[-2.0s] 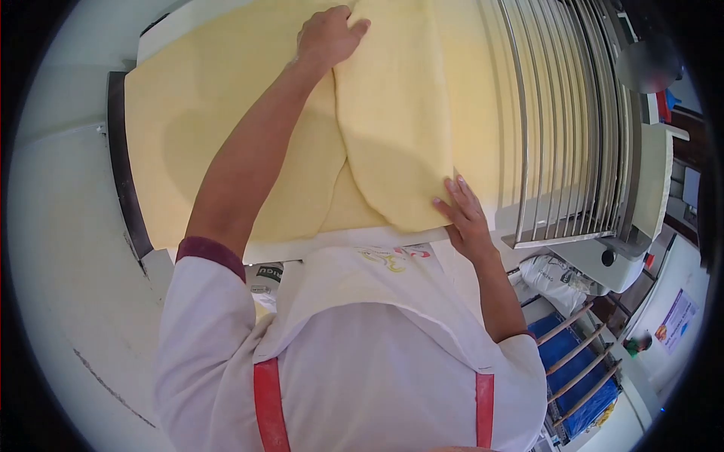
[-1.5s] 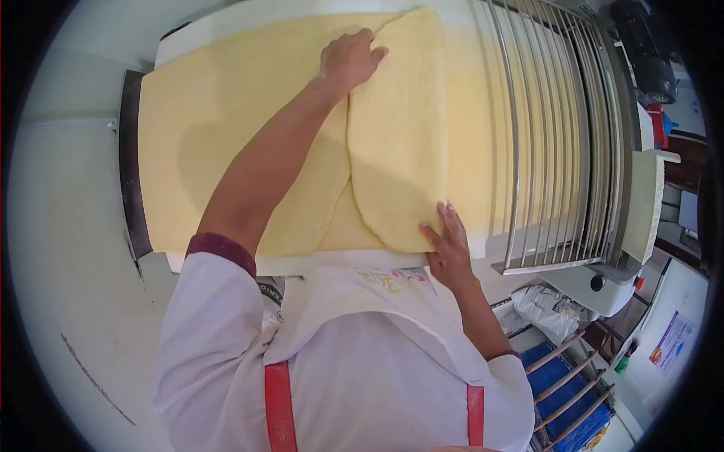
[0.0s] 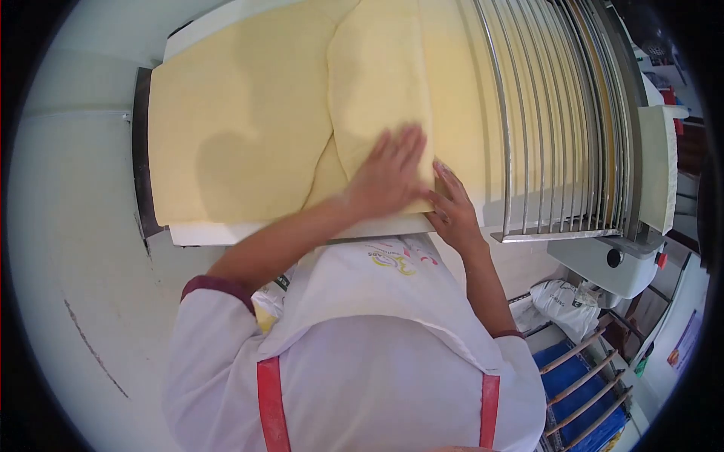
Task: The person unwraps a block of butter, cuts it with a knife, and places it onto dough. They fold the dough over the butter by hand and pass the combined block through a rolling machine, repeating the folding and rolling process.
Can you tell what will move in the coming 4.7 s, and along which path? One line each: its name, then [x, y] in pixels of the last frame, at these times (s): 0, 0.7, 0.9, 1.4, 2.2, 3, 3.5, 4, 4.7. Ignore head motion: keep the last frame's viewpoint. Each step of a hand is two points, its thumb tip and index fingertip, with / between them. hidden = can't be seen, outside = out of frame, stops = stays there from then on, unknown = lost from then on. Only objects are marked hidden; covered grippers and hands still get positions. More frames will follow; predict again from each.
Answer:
large yellow dough sheet: [294, 113] [286, 109] [298, 114] [291, 112] [293, 112] [280, 107] [280, 107] [280, 107] [276, 115]
knife with green handle: hidden hidden hidden hidden hidden hidden hidden [496, 275] [347, 37]
left hand: [426, 189]/[419, 138] [376, 45]/[371, 14] outside outside outside [441, 167]/[439, 121] [444, 205]/[430, 160] [362, 77]/[332, 40] [331, 45]/[342, 50]
right hand: [430, 212]/[422, 190] [390, 93]/[407, 55] [406, 31]/[417, 8] outside outside [454, 277]/[455, 264] [522, 181]/[526, 178] [492, 268]/[490, 270] [332, 67]/[347, 53]

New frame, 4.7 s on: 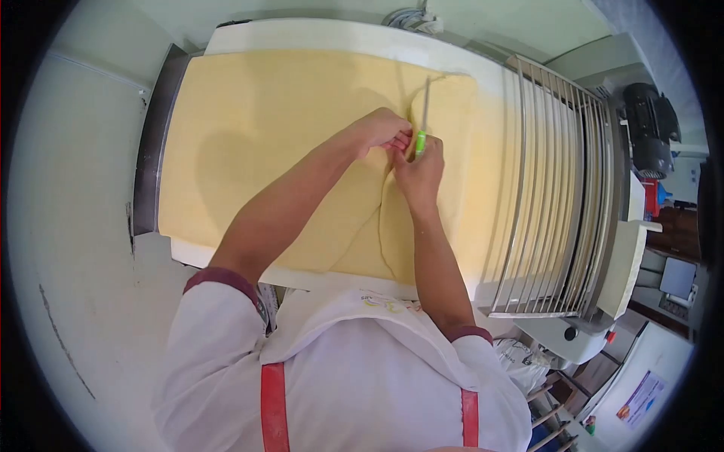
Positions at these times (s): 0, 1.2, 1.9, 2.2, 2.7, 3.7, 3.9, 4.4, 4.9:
knife with green handle: [423, 127] [438, 142] [430, 115] [432, 127] [418, 126] [412, 159] [431, 201] [452, 167] [452, 167]
small strip of dough: hidden hidden hidden hidden hidden [394, 134] [390, 148] [426, 215] [367, 245]
left hand: [408, 129]/[412, 135] [390, 119]/[387, 102] [412, 116]/[398, 110] [406, 111]/[395, 112] [408, 111]/[398, 113] [386, 137]/[371, 119] [380, 140]/[365, 123] [405, 207]/[402, 170] [357, 250]/[353, 238]
right hand: [401, 149]/[418, 141] [413, 151]/[423, 153] [442, 114]/[435, 107] [440, 126]/[435, 117] [423, 127]/[419, 120] [420, 160]/[414, 152] [446, 201]/[435, 194] [410, 217]/[411, 197] [377, 230]/[377, 219]

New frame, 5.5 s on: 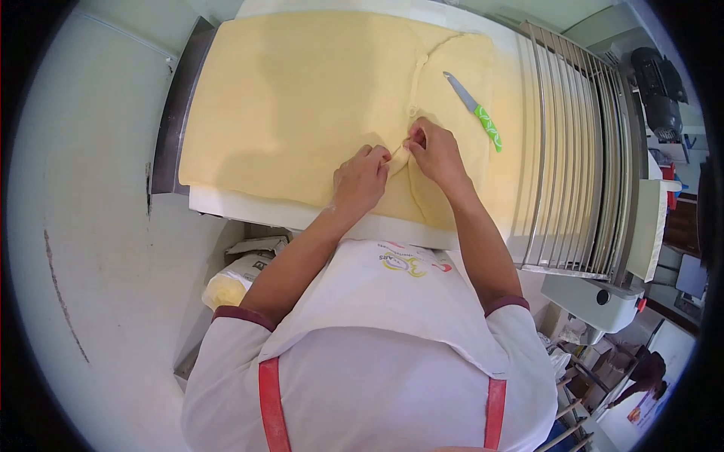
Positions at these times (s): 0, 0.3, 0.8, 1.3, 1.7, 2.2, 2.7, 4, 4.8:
large yellow dough sheet: [339, 115] [339, 115] [339, 115] [339, 115] [339, 115] [339, 115] [339, 115] [372, 120] [418, 133]
knife with green handle: [475, 108] [475, 108] [497, 120] [463, 297] hidden hidden hidden hidden hidden
small strip of dough: [398, 159] [396, 164] [422, 174] stops
left hand: [385, 169]/[384, 160] [390, 217]/[403, 184] [387, 211]/[400, 170] [413, 139]/[408, 102] [497, 105]/[490, 73] [495, 230]/[495, 191] [374, 112]/[357, 84] [213, 151]/[223, 144] [366, 32]/[361, 27]
right hand: [409, 144]/[414, 140] [413, 139]/[419, 136] [494, 127]/[507, 119] [467, 301]/[458, 302] [523, 240]/[521, 237] [618, 330]/[629, 332] [646, 284]/[651, 278] [218, 188]/[224, 151] [353, 193]/[376, 164]

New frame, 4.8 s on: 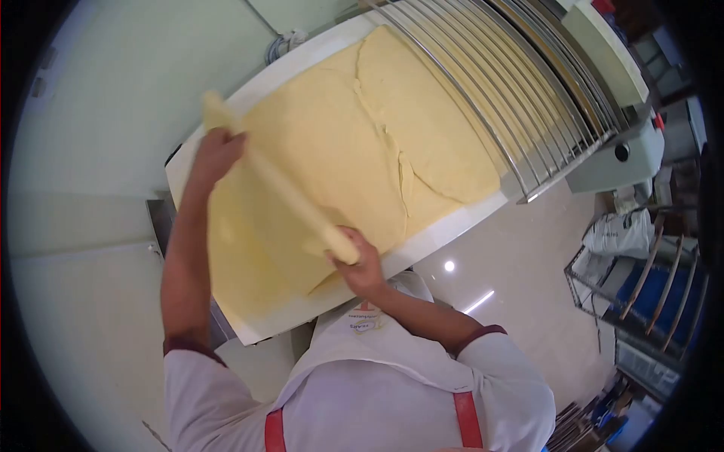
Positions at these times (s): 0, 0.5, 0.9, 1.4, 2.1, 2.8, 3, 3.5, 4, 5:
large yellow dough sheet: [356, 169] [354, 164] [347, 164] [360, 137] [393, 144] [333, 167] stops
left hand: [244, 143]/[242, 139] [268, 89]/[262, 89] [276, 84]/[262, 91] outside/[281, 14] [383, 17]/[371, 20] [415, 136]/[384, 107] [407, 140]/[375, 111] [461, 216]/[422, 170] [372, 209]/[334, 175] [267, 192]/[242, 171]
right hand: [332, 264]/[331, 231] [351, 232]/[351, 219] [337, 233]/[339, 212] [413, 214]/[398, 174] [498, 194]/[483, 168] [624, 131]/[642, 120] [655, 132]/[662, 115] [626, 79]/[627, 85] [638, 66]/[634, 60] [345, 275]/[335, 236]

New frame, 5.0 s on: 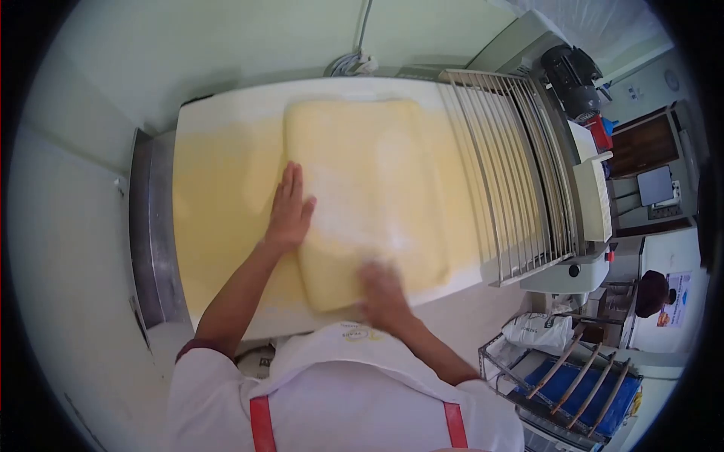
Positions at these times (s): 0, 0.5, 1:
large yellow dough sheet: [364, 201] [369, 203] [381, 205]
left hand: [313, 201]/[296, 167] [389, 109]/[386, 97] [433, 94]/[417, 104]
right hand: [358, 303]/[360, 267] [414, 132]/[424, 111] [430, 138]/[425, 134]

